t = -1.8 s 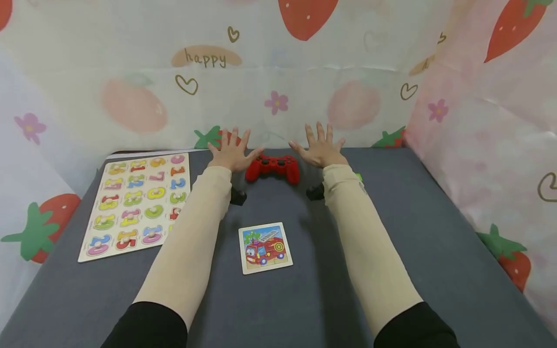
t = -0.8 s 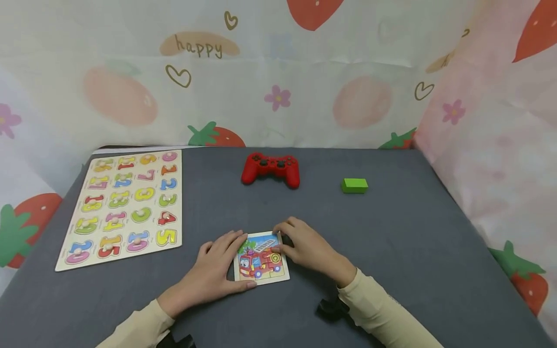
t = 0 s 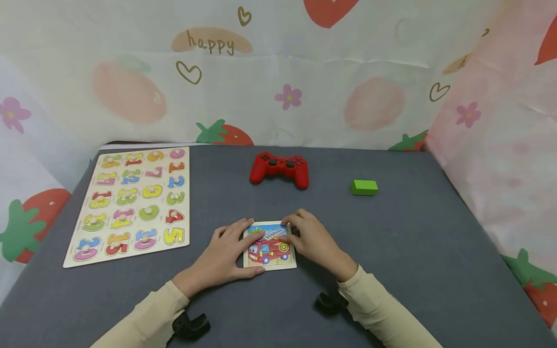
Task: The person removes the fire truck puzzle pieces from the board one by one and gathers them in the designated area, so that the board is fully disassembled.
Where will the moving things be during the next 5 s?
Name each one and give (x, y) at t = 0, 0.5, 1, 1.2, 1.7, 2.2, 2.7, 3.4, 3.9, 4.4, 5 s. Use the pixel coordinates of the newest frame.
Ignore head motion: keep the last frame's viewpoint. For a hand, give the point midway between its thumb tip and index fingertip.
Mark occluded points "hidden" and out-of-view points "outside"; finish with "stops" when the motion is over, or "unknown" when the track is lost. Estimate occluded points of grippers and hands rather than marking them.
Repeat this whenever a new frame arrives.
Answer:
blue puzzle piece with ladder: (281, 230) (281, 230) (282, 233) (283, 234) (282, 233) (282, 231) (330, 227) (348, 230) stops
left hand: (262, 245) (265, 249) (270, 256) (270, 256) (271, 257) (271, 257) (271, 257) (270, 257) (270, 255) (267, 250) (268, 250)
right hand: (278, 228) (279, 229) (279, 229) (279, 229) (280, 225) (282, 220) (325, 217) (341, 220) (334, 220) (288, 241) (283, 245)

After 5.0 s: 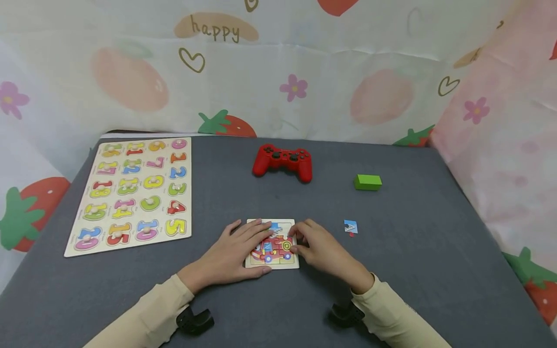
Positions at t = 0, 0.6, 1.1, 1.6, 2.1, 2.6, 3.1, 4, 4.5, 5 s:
red puzzle piece with yellow hose: (285, 244) (285, 244) (287, 244) (287, 243) (288, 241) (339, 242) (353, 248) stops
left hand: (270, 244) (274, 255) (273, 255) unknown
right hand: (286, 239) (286, 238) (286, 235) (286, 232) (290, 228) (336, 231) (349, 235) (301, 245) (287, 249) (287, 249)

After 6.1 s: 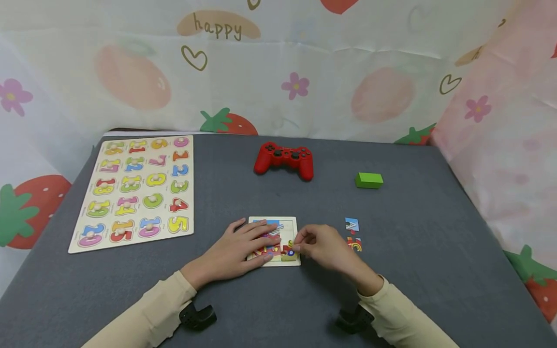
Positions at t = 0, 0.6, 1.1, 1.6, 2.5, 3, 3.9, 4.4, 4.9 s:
puzzle piece with rear wheel: (290, 253) (348, 256) (360, 265) stops
right hand: (291, 242) (342, 245) (353, 253) (351, 253) (284, 224) (278, 225) (277, 223) (275, 219) (279, 217)

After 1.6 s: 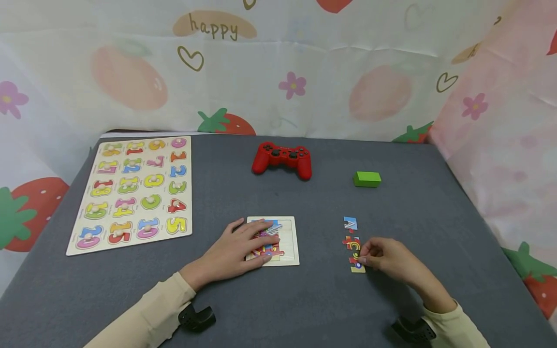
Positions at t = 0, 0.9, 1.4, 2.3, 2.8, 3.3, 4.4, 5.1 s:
blue and green puzzle piece: (273, 224) (273, 224) (273, 224) (271, 225) (270, 224) (273, 223) (325, 222) (325, 222)
right hand: (350, 252) (282, 223) (276, 225) (275, 223) (273, 218) (278, 217) (326, 216) (315, 213)

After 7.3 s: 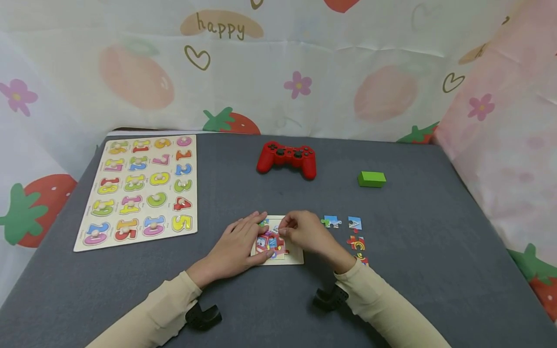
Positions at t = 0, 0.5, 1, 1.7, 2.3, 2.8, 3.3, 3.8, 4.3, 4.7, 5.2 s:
red puzzle piece with blue window: (277, 240) (278, 238) (322, 238) (333, 242) stops
puzzle piece with front wheel: (278, 255) (278, 255) (278, 255) (278, 255) (278, 255) (278, 255) (278, 255) (272, 256) (273, 255) (303, 246) (336, 264)
right hand: (277, 228) (279, 226) (319, 226) (330, 232) (328, 228) (292, 238) (274, 248) (274, 246) (276, 243) (304, 237) (333, 252)

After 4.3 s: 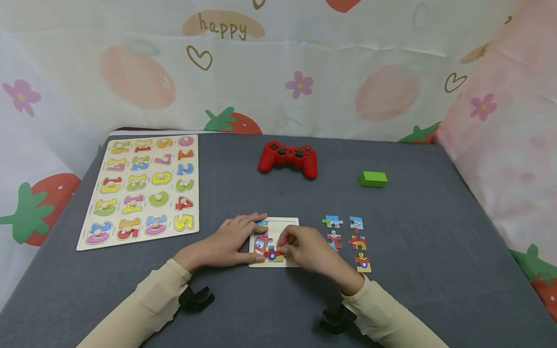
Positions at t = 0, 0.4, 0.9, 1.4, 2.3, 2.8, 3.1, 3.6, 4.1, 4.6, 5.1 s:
puzzle piece with front wheel: (274, 254) (304, 246) (337, 264) (337, 264) hidden hidden hidden hidden (338, 263) stops
puzzle piece with green tree: (264, 223) (264, 223) (264, 223) (264, 223) (264, 223) (264, 223) (260, 226) (260, 226) (292, 220) (310, 221) (311, 222)
left hand: (263, 240) (264, 239) (264, 238) (264, 238) (256, 248) (253, 244) (253, 244) (253, 248) (251, 247) (255, 247) (258, 246)
right hand: (278, 243) (305, 237) (335, 252) (335, 253) (269, 226) (264, 228) (264, 227) (263, 228) (293, 221) (309, 222) (313, 219)

